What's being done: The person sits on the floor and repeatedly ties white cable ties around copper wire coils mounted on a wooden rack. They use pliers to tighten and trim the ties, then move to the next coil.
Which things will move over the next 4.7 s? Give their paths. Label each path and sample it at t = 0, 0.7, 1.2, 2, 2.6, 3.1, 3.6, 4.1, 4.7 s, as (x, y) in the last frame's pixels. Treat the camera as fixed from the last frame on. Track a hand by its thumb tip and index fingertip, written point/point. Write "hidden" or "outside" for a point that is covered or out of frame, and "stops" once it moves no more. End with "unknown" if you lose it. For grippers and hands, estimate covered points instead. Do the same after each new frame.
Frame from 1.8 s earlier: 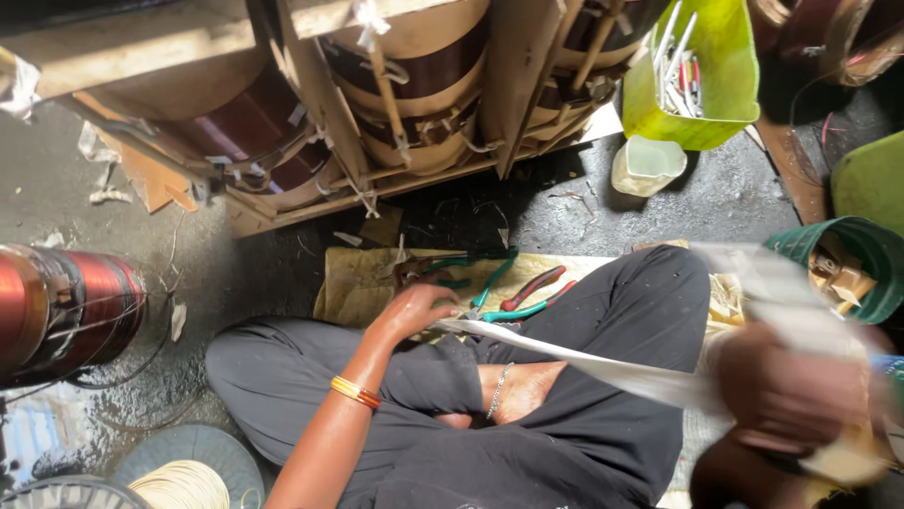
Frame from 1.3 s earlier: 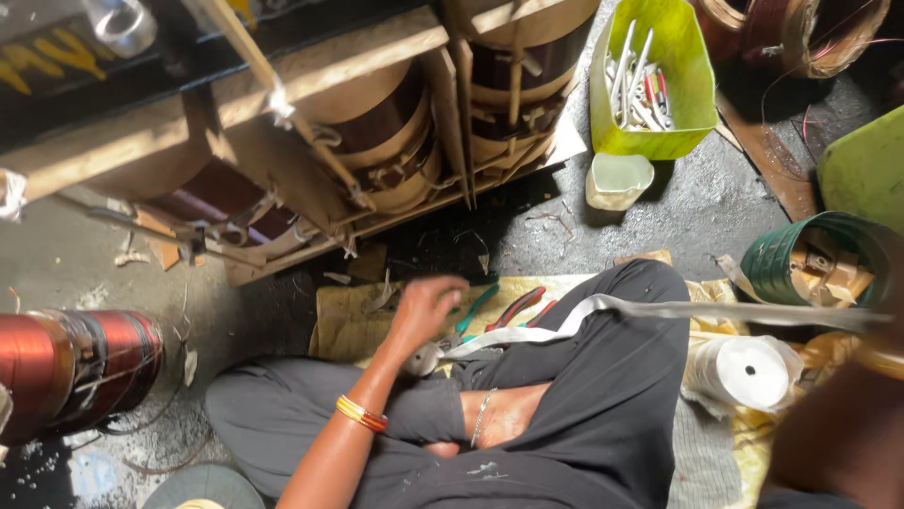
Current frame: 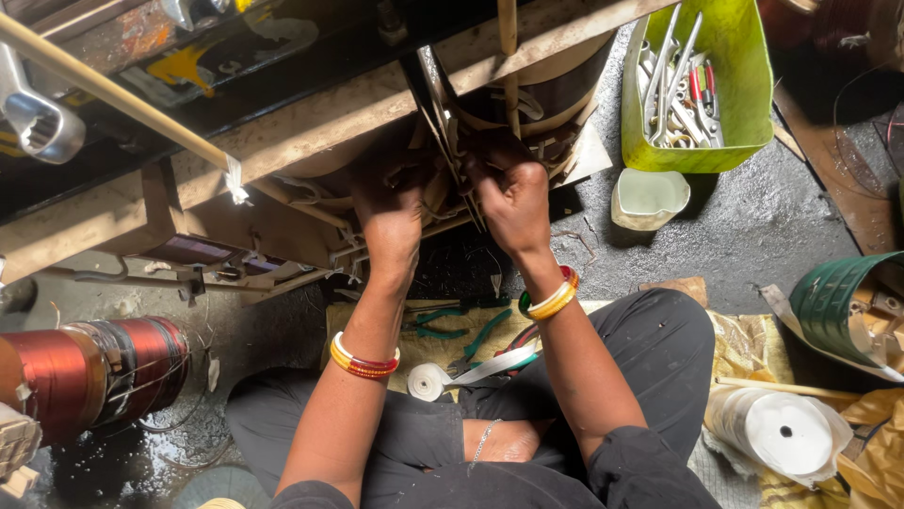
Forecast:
white cotton tying tape with small roll: (487, 368) (469, 370) (460, 369) (461, 378) (477, 309) (479, 304) (485, 318) (466, 281) (469, 279)
left hand: (418, 179)/(399, 161) (441, 168)/(433, 155) (434, 166)/(426, 155) (428, 197)/(434, 185) (463, 224)/(461, 212) (463, 215)/(471, 223) (460, 226)/(454, 209) (428, 230)/(428, 242) (443, 239)/(444, 230)
right hand: (480, 170)/(464, 152) (491, 176)/(480, 151) (496, 177)/(477, 145) (484, 198)/(492, 163) (473, 225)/(474, 220) (492, 193)/(486, 205) (489, 212)/(478, 213) (509, 216)/(504, 223) (507, 224)/(480, 213)

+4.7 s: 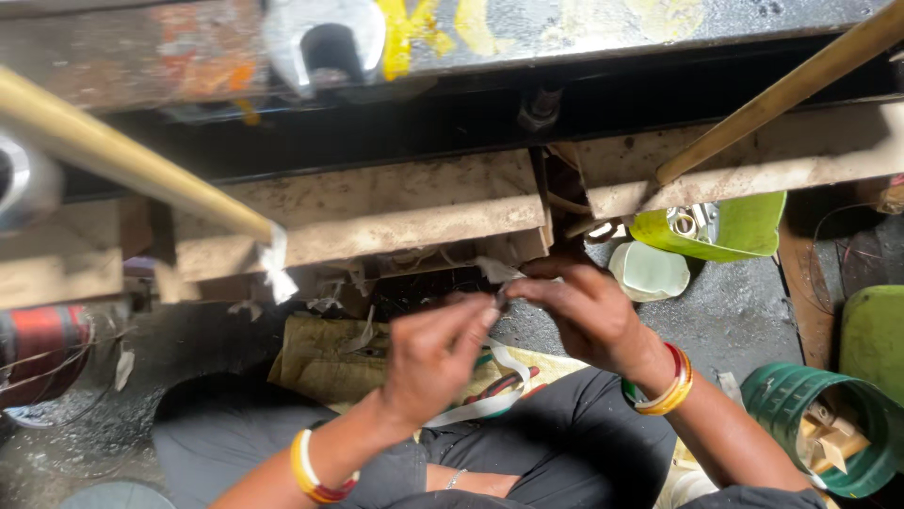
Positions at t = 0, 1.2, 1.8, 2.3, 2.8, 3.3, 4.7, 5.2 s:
white cotton tying tape with small roll: (508, 361) (497, 353) (502, 354) (494, 385) (527, 433) (527, 453) (500, 314) (491, 396)
teal-handled cutting pliers: (461, 373) (461, 373) (461, 373) (461, 373) (510, 417) (582, 482) (577, 277) (581, 436)
left hand: (491, 314)/(489, 298) (482, 299)/(502, 280) (503, 291)/(508, 283) (530, 313)/(540, 296) (603, 289)/(565, 285) (541, 296)/(519, 266) (505, 279)/(514, 292) (486, 350)/(495, 366)
right hand: (550, 293)/(527, 279) (532, 297)/(520, 303) (522, 302)/(522, 294) (554, 316)/(554, 315) (463, 360)/(454, 348) (575, 455)/(573, 442) (549, 322)/(557, 263) (576, 479)/(587, 439)

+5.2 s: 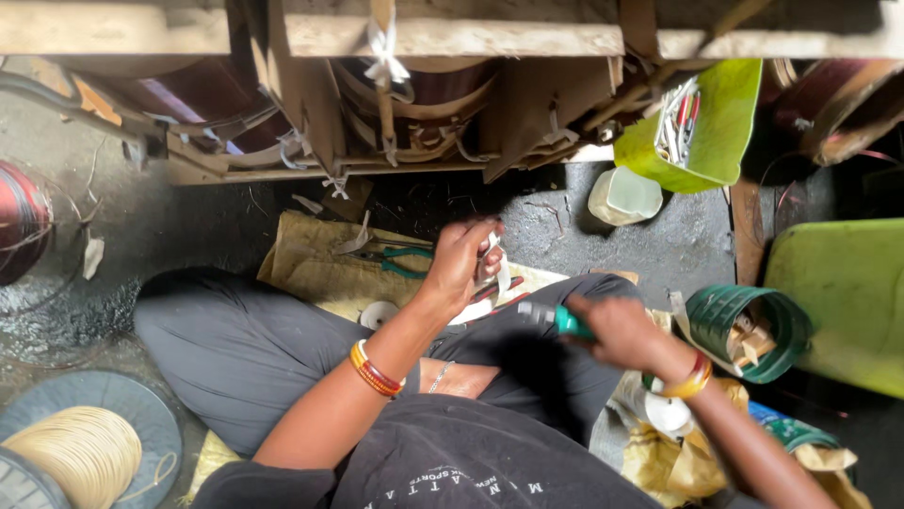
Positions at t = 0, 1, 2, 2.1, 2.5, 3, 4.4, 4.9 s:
white cotton tying tape with small roll: (497, 263) (544, 276) (535, 277) (527, 274) (569, 263) (516, 280) (484, 277) (377, 311)
teal-handled cutting pliers: (561, 320) (551, 401) stops
left hand: (495, 223)/(502, 237) (566, 137)/(571, 127) (561, 162)/(556, 114) (566, 156)/(563, 121) (552, 151)/(557, 148) (561, 161)/(560, 151) (531, 186)/(545, 158) (537, 173)/(543, 158)
right hand: (562, 339)/(571, 310) (602, 115)/(600, 97) (579, 140)/(578, 119) (577, 141)/(575, 116) (594, 167)/(587, 159) (590, 191)/(590, 176) (600, 144)/(593, 149) (577, 162)/(573, 151)

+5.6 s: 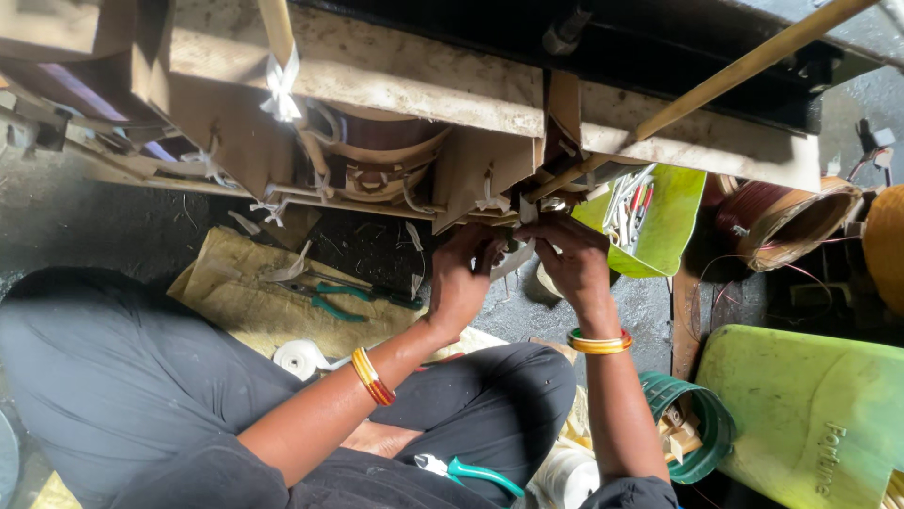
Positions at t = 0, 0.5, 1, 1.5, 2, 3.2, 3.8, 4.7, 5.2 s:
white cotton tying tape with small roll: (516, 257) (520, 253) (305, 356) (524, 269) (541, 255) (366, 316) (367, 301) (365, 305) (355, 312)
teal-handled cutting pliers: (463, 472) (463, 472) (463, 472) (463, 472) (463, 472) (567, 270) (552, 246) (542, 250) (536, 250)
left hand: (498, 238)/(497, 226) (507, 237)/(509, 236) (503, 248)/(505, 232) (505, 251)/(506, 239) (498, 253)/(511, 232) (521, 227)/(532, 242) (518, 227)/(523, 239) (521, 225)/(512, 240) (513, 220)/(505, 235)
right hand: (533, 240)/(521, 228) (534, 239)/(525, 229) (516, 239)/(513, 239) (545, 229)/(542, 222) (559, 228)/(558, 219) (554, 279)/(552, 265) (543, 261)/(542, 222) (527, 261)/(540, 274) (528, 255)/(539, 240)

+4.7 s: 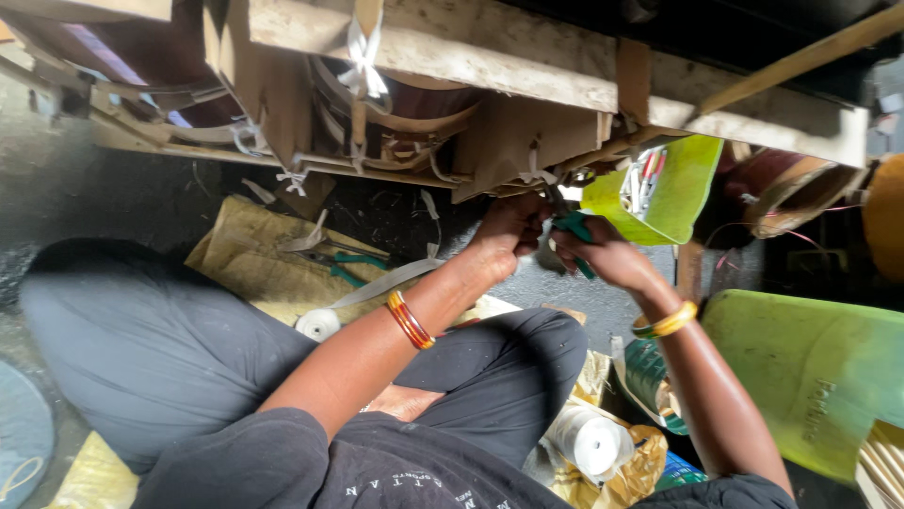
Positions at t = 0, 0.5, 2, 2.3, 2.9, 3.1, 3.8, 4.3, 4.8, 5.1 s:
white cotton tying tape with small roll: (393, 280) (382, 288) (581, 317) (721, 213) (733, 110) (746, 135) (667, 263) (690, 208) (748, 203) (748, 214)
teal-handled cutting pliers: (569, 223) (564, 224) outside outside outside outside outside hidden hidden hidden
left hand: (543, 200)/(535, 215) (534, 195)/(527, 211) (790, 80)/(756, 96) (622, 299)/(630, 286) (631, 137)/(616, 129) (648, 139)/(614, 108) (696, 211)/(715, 221) (693, 183)/(685, 209) (719, 207)/(704, 218) (756, 241)/(771, 213)
right hand: (549, 235)/(560, 248) (550, 229)/(559, 214) (827, 121)/(825, 102) (701, 241)/(684, 228) (713, 163)/(709, 160) (722, 177)/(721, 165) (703, 255)/(732, 237) (727, 191)/(707, 201) (781, 226)/(760, 215) (738, 223)/(719, 231)

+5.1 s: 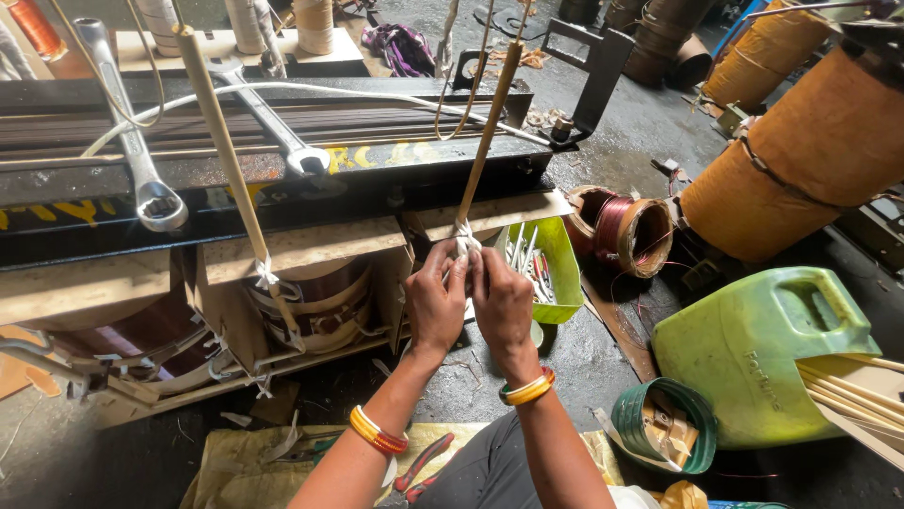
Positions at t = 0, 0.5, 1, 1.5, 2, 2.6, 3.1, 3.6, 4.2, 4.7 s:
white cotton tying tape with small roll: (465, 247) (464, 243) (459, 238) (488, 283) (472, 289) (484, 274) (510, 281) (466, 248) (466, 241) (462, 239)
left hand: (462, 255)/(462, 242) (445, 262)/(449, 252) (463, 269)/(462, 261) (478, 253)/(479, 250) (473, 248)/(475, 228) (459, 285)/(470, 259) (488, 307)/(485, 308) (469, 249)/(469, 253) (471, 245)/(488, 251) (467, 246)/(470, 253)
right hand: (474, 254)/(478, 262) (492, 213)/(482, 214) (483, 224)/(478, 212) (497, 258)/(482, 250) (475, 257)/(480, 240) (495, 251)/(497, 241) (518, 231)/(512, 230) (484, 358)/(488, 332) (537, 389)/(530, 381) (537, 296)/(534, 281)

